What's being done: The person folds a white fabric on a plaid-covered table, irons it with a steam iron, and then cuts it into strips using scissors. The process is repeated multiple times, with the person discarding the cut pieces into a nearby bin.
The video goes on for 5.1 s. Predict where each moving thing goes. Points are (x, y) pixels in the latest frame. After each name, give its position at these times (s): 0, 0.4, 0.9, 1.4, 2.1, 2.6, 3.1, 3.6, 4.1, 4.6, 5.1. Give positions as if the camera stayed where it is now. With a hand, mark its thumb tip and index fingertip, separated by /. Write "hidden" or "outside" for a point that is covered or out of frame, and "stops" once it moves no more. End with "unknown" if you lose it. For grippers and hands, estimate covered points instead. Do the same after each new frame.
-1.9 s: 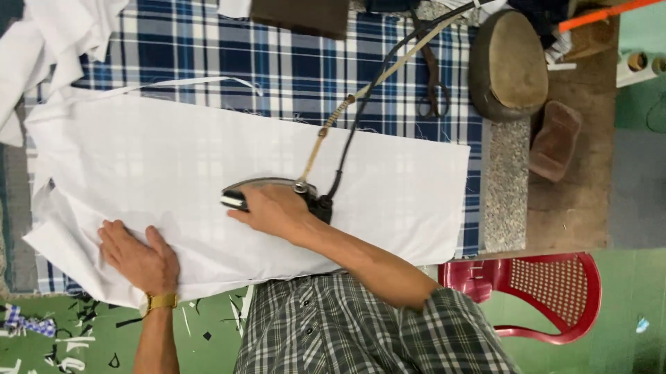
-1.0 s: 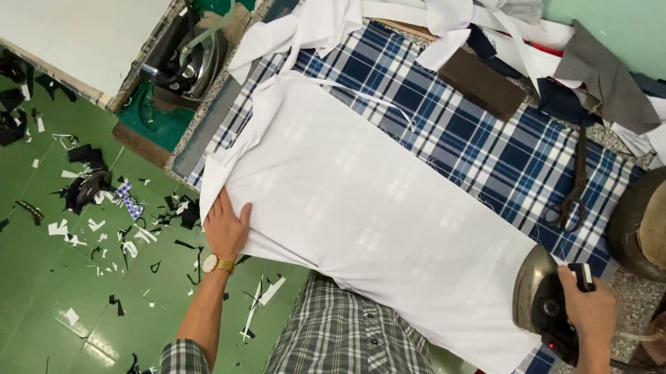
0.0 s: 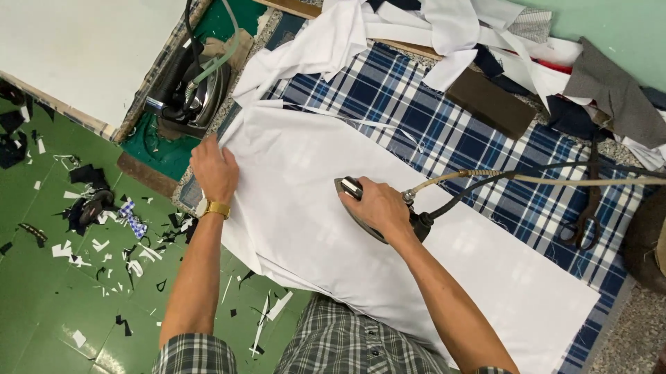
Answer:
black steam iron with beige hose: (379, 211) (375, 201) (374, 192) (376, 188) (314, 128) (291, 170) (473, 250) (590, 327) (415, 237) (305, 155) (372, 254)
large white fabric: (380, 234) (383, 233) (384, 217) (364, 222) stops
left hand: (224, 151)/(215, 135) (252, 112)/(241, 108) (237, 108)/(225, 85) (280, 105)/(274, 87) (282, 213)/(270, 197) (276, 215)/(265, 208) (273, 215)/(266, 208) (276, 212)/(270, 207) (272, 214)/(265, 210) (264, 214)/(261, 209) (272, 214)/(268, 208)
right hand: (341, 196)/(359, 195) (341, 187)/(358, 183) (339, 177)/(357, 175) (339, 175)/(357, 174) (282, 105)/(305, 112) (253, 155)/(269, 156) (462, 221)/(469, 233) (594, 292)/(607, 323) (386, 215)/(403, 215) (268, 131)/(290, 140) (337, 248)/(351, 248)

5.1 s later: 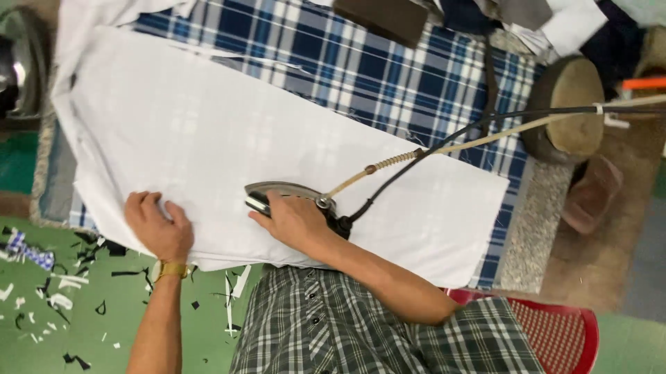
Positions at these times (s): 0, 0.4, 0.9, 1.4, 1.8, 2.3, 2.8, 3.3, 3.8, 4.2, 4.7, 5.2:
black steam iron with beige hose: (293, 209) (475, 224) (455, 227) (246, 149) (146, 101) (219, 170) (467, 204) (504, 220) (326, 197) (177, 178) (326, 197) (498, 246)
left hand: (168, 200)/(161, 195) (172, 200)/(166, 192) (172, 201)/(164, 194) (162, 204)/(155, 199) (156, 203)/(148, 198) (160, 205)/(152, 200) (162, 202)/(158, 196) (167, 203)/(161, 196) (159, 198)/(153, 194) (158, 209)/(147, 196) (161, 209)/(150, 195) (308, 213)/(302, 200)
right hand: (251, 215)/(270, 210) (482, 196)/(484, 212) (455, 198)/(465, 210) (199, 131)/(230, 139) (79, 81)/(120, 89) (159, 182)/(189, 171) (461, 176)/(465, 189) (504, 192)/(519, 212) (291, 181)/(311, 184) (109, 167)/(144, 171) (305, 166)/(318, 177) (511, 219)/(518, 228)

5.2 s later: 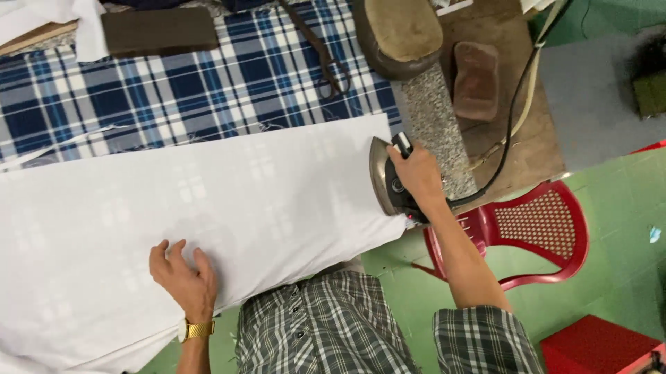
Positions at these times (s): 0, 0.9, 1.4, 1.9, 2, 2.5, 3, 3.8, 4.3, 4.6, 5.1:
black steam iron with beige hose: (398, 180) (493, 76) (495, 69) (500, 73) stops
large dark tailor's scissors: (321, 52) (321, 52) (321, 52) (321, 52) (318, 44) (386, 85) (453, 149) (458, 141) (433, 148) (442, 146) (437, 156)
left hand: (196, 252)/(183, 243) (220, 236)/(206, 229) (222, 237)/(205, 229) (220, 237)/(206, 230) (220, 236)/(206, 228) (365, 205)/(351, 193) (399, 206)/(392, 194) (397, 207)/(389, 195) (397, 207)/(388, 197) (399, 207)/(390, 195) (403, 206)/(394, 196)
right hand: (390, 149)/(409, 153) (492, 38)/(502, 60) (492, 99)/(521, 49) (330, 83)/(322, 69) (327, 78)/(321, 63) (403, 119)/(393, 98) (485, 160)/(465, 154) (488, 147)/(473, 139) (462, 156)/(443, 145) (471, 150)/(456, 145) (467, 163)/(449, 153)

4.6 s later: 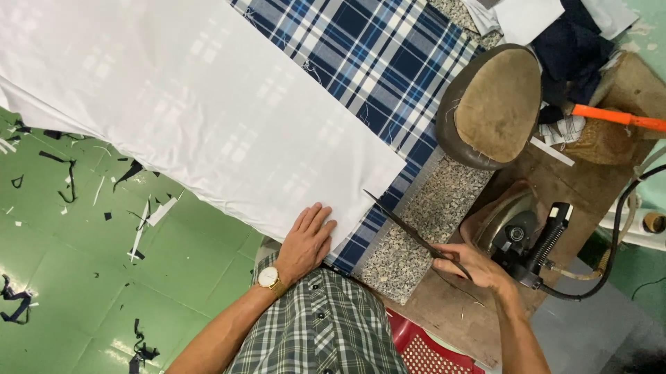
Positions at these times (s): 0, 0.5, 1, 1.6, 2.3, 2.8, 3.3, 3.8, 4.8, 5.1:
large dark tailor's scissors: (418, 237) (405, 238) (429, 249) (418, 241) (412, 234) (410, 230) (393, 215) (377, 201) (334, 167) (311, 149)
left hand: (331, 238)/(336, 223) (336, 242)/(338, 227) (353, 242)/(341, 227) (348, 232)/(342, 229) (348, 232)/(341, 229) (347, 231)/(340, 229) (345, 233)/(339, 229) (318, 234)/(316, 224) (263, 213)/(262, 207) (259, 213)/(257, 207)
right hand: (433, 263)/(430, 249) (417, 267)/(416, 247) (442, 276)/(441, 260) (431, 271)/(430, 253) (422, 261)/(420, 242) (423, 258)/(421, 239) (402, 241)/(403, 227) (383, 226)/(386, 215) (338, 191)/(344, 186) (307, 169)/(319, 166)

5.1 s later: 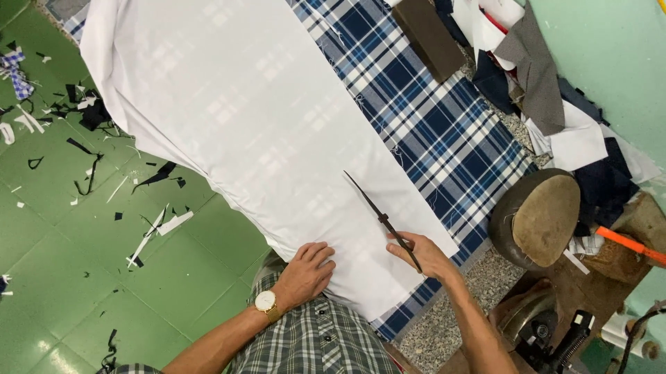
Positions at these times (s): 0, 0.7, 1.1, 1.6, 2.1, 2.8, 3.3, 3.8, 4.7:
large dark tailor's scissors: (386, 222) (365, 197) (352, 177) (337, 156) (316, 138) (286, 99) (257, 58) (226, 20) outside
left hand: (332, 274)/(332, 268) (273, 202)/(269, 193) (273, 203)/(271, 194) (273, 203)/(271, 194) (200, 123)/(197, 117) (202, 124)/(200, 117) (195, 114)/(193, 105) stops
right hand: (387, 244)/(390, 239) (365, 219)/(369, 217) (352, 199)/(358, 197) (335, 177)/(342, 181) (311, 155)/(324, 160) (274, 107)/(293, 122) (244, 63)/(260, 82) (212, 22)/(228, 48) outside/(195, 4)

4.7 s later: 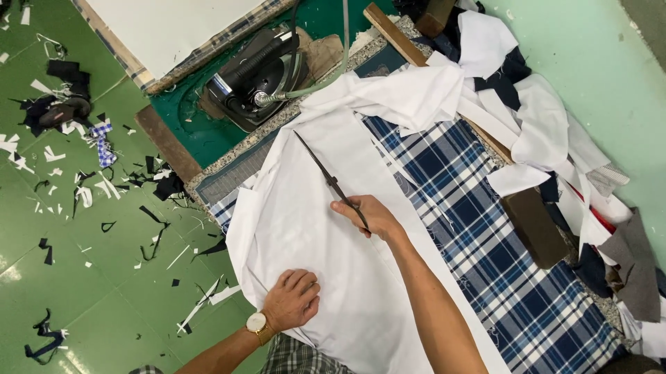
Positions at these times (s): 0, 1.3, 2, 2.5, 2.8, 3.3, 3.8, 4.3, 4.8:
large dark tailor's scissors: (333, 183) (517, 299) (539, 353) stops
large white fabric: (343, 265) (343, 265) (343, 265) (343, 265) (343, 265) (343, 265) (343, 265) (360, 316) (421, 305)
narrow white fabric strip: hidden (421, 260) (442, 298) outside outside outside outside stops
left hand: (318, 296)/(317, 288) (344, 189)/(332, 164) (392, 201)/(392, 198) outside outside (312, 271)/(303, 250) (292, 263)/(287, 254) (284, 253)/(282, 252) (394, 243)/(392, 234)
right hand: (331, 203)/(341, 216) (508, 337)/(526, 325) outside outside outside outside outside outside outside

